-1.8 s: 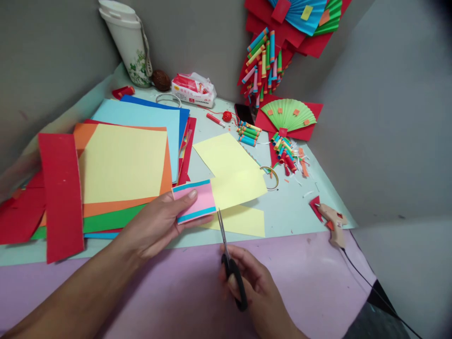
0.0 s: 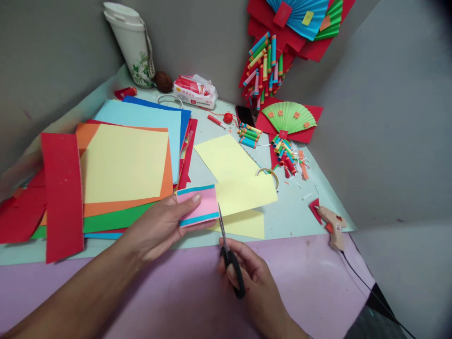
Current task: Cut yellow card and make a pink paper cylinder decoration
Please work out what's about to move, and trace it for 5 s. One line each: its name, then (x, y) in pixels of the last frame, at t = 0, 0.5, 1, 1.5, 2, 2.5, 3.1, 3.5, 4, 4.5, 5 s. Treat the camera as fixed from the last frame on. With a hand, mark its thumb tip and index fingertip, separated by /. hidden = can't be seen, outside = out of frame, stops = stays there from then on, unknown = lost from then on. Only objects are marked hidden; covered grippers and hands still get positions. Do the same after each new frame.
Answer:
black-handled scissors: (226, 249) (226, 248) (225, 247) (225, 246) (225, 246) (225, 245) (225, 245) (224, 245) (224, 243) stops
long yellow card strip: (244, 194) (244, 194) (241, 195) (242, 194) (230, 196) (232, 199) stops
left hand: (208, 199)/(217, 192) (209, 198)/(217, 193) (207, 199)/(216, 191) (206, 193)/(215, 189) (205, 195)/(214, 190) (210, 201)/(217, 194) (207, 198)/(215, 197) (210, 202)/(216, 199) (211, 202)/(218, 200) stops
right hand: (224, 264)/(219, 243) (223, 262)/(218, 243) (222, 263)/(218, 244) (222, 263)/(217, 241) (222, 260)/(218, 241) (220, 257)/(218, 242) (220, 259)/(218, 241) (219, 259)/(218, 242) (219, 254)/(220, 238) (219, 254)/(218, 238) (218, 251)/(218, 235)

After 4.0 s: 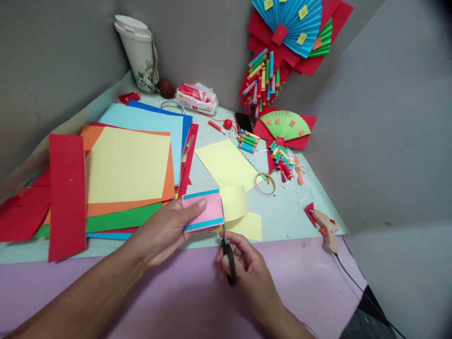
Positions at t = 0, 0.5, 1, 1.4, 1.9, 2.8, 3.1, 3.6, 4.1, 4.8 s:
black-handled scissors: (225, 242) (225, 241) (225, 239) (224, 237) (224, 237) (225, 233) (226, 233) (226, 232) (216, 254) (195, 295)
pink paper with blue borders: (203, 210) (203, 210) (203, 210) (204, 211) (203, 211) (205, 211) (206, 213) (205, 213) (187, 196) (202, 209)
left hand: (214, 203)/(220, 201) (214, 203)/(220, 202) (215, 205)/(222, 203) (215, 206)/(225, 205) (215, 208)/(223, 208) (218, 210)/(225, 209) (218, 210)/(224, 213) (217, 208)/(221, 210) (202, 189)/(202, 191) (213, 206)/(217, 198)
right hand: (221, 253)/(220, 239) (220, 253)/(219, 239) (220, 250)/(219, 236) (221, 246)/(219, 234) (219, 246)/(218, 233) (221, 243)/(220, 233) (222, 241)/(220, 232) (220, 241)/(221, 232) (217, 273)/(214, 251) (216, 250)/(218, 235)

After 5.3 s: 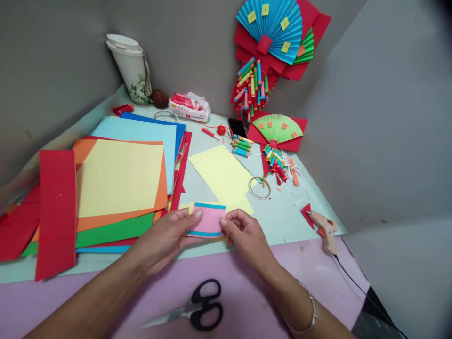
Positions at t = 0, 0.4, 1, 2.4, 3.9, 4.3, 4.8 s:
pink paper with blue borders: (208, 219) (215, 216) (265, 189) (261, 190) stops
long yellow card strip: (237, 203) (237, 203) (237, 203) (225, 218) (234, 233) (229, 230) (231, 223)
small yellow card rectangle: (191, 209) (195, 215) (195, 207) (197, 210) (209, 225) (203, 221) (209, 213)
left hand: (208, 215)/(207, 222) (205, 211)/(204, 216) (194, 202)/(197, 203) (198, 201)/(204, 201) (208, 215)/(214, 209) (205, 213)/(209, 209) (200, 210)/(202, 208)
right hand: (221, 219)/(224, 226) (228, 216)/(232, 222) (245, 206)/(246, 195) (229, 223)/(231, 213) (222, 210)/(213, 214) (214, 218)/(215, 212) (222, 209)/(223, 207)

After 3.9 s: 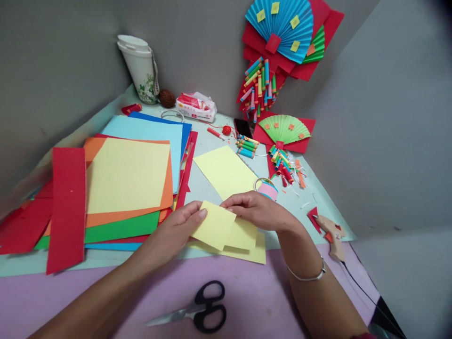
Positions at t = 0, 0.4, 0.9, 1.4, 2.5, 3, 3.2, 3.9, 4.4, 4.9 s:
long yellow card strip: (240, 234) (236, 232) (238, 224) (236, 222) (236, 222) (236, 220) (239, 222) (227, 233) (223, 228) (214, 215)
small yellow card rectangle: (214, 225) (208, 221) (215, 213) (213, 212) (215, 212) (213, 212) (216, 214) (206, 228) (204, 225) (196, 215)
left hand: (214, 215)/(219, 209) (211, 213)/(214, 209) (205, 210)/(207, 208) (208, 209)/(209, 208) (215, 218)/(214, 210) (215, 219)/(213, 212) (217, 224)/(217, 213) (215, 218)/(223, 218) (212, 216)/(220, 214) (204, 206)/(212, 199)
right hand: (227, 210)/(218, 215) (220, 219)/(220, 212) (227, 210)/(228, 207) (227, 207)/(228, 208) (228, 207)/(230, 208) (230, 203)/(231, 208) (230, 204)/(231, 209) (220, 215)/(221, 219) (222, 212)/(222, 215) (233, 276)/(225, 276)

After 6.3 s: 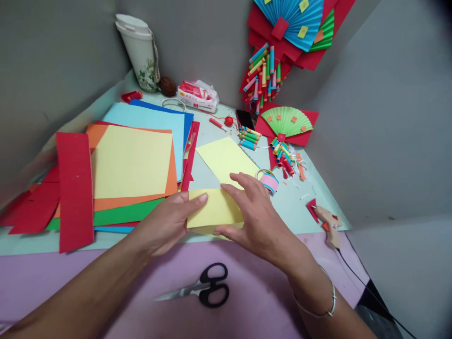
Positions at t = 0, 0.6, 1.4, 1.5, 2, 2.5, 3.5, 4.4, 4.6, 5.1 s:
black-handled scissors: (196, 288) (196, 288) (197, 289) (197, 291) (229, 252) (228, 241) (227, 235) (227, 233) stops
long yellow card strip: (220, 207) (218, 207) (218, 194) (218, 192) (209, 179) (209, 180) (214, 185) stops
small yellow card rectangle: (205, 208) (203, 208) (200, 198) (198, 196) (189, 185) (189, 186) (194, 191) stops
left hand: (217, 197)/(225, 193) (216, 198)/(225, 194) (208, 188)/(214, 186) (206, 185)/(213, 184) (194, 178)/(200, 174) (195, 178)/(200, 176) (201, 180)/(206, 180) (199, 182)/(204, 182) (201, 182)/(207, 183) (203, 182)/(208, 184)
right hand: (216, 229)/(222, 189) (216, 227)/(221, 190) (209, 311)/(209, 305) (211, 310)/(207, 303) (234, 276)/(225, 237) (228, 261)/(222, 232) (226, 254)/(221, 228) (227, 251)/(222, 227) (226, 251)/(222, 228) (225, 247)/(222, 226)

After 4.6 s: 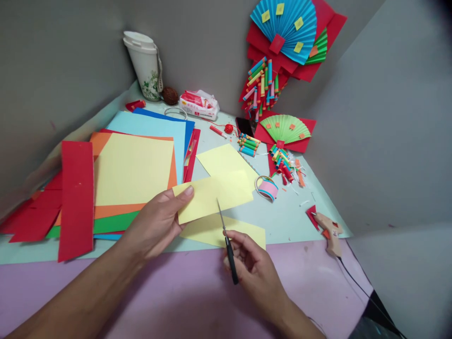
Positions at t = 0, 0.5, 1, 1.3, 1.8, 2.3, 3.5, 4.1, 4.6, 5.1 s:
black-handled scissors: (227, 240) (227, 238) (226, 237) (227, 236) (227, 235) stops
long yellow card strip: (215, 194) (216, 196) (217, 196) (218, 198) (218, 200) (221, 205) (221, 207) (222, 208) (218, 209) (202, 203)
small yellow card rectangle: (196, 200) (197, 201) (198, 201) (201, 204) (201, 205) (204, 207) (206, 210) (208, 212) (208, 212) (197, 204)
left hand: (202, 190)/(208, 191) (204, 190)/(209, 192) (205, 191)/(210, 192) (207, 193)/(214, 192) (206, 194)/(213, 191) (209, 193)/(218, 195) (213, 198)/(220, 195) (216, 201)/(221, 198) (215, 202)/(220, 200) (204, 194)/(209, 194)
right hand: (226, 260)/(222, 235) (225, 256)/(222, 234) (225, 256)/(222, 233) (226, 255)/(223, 231) (226, 254)/(223, 232) (226, 253)/(225, 231) (226, 251)/(225, 229) (228, 249)/(226, 229) stops

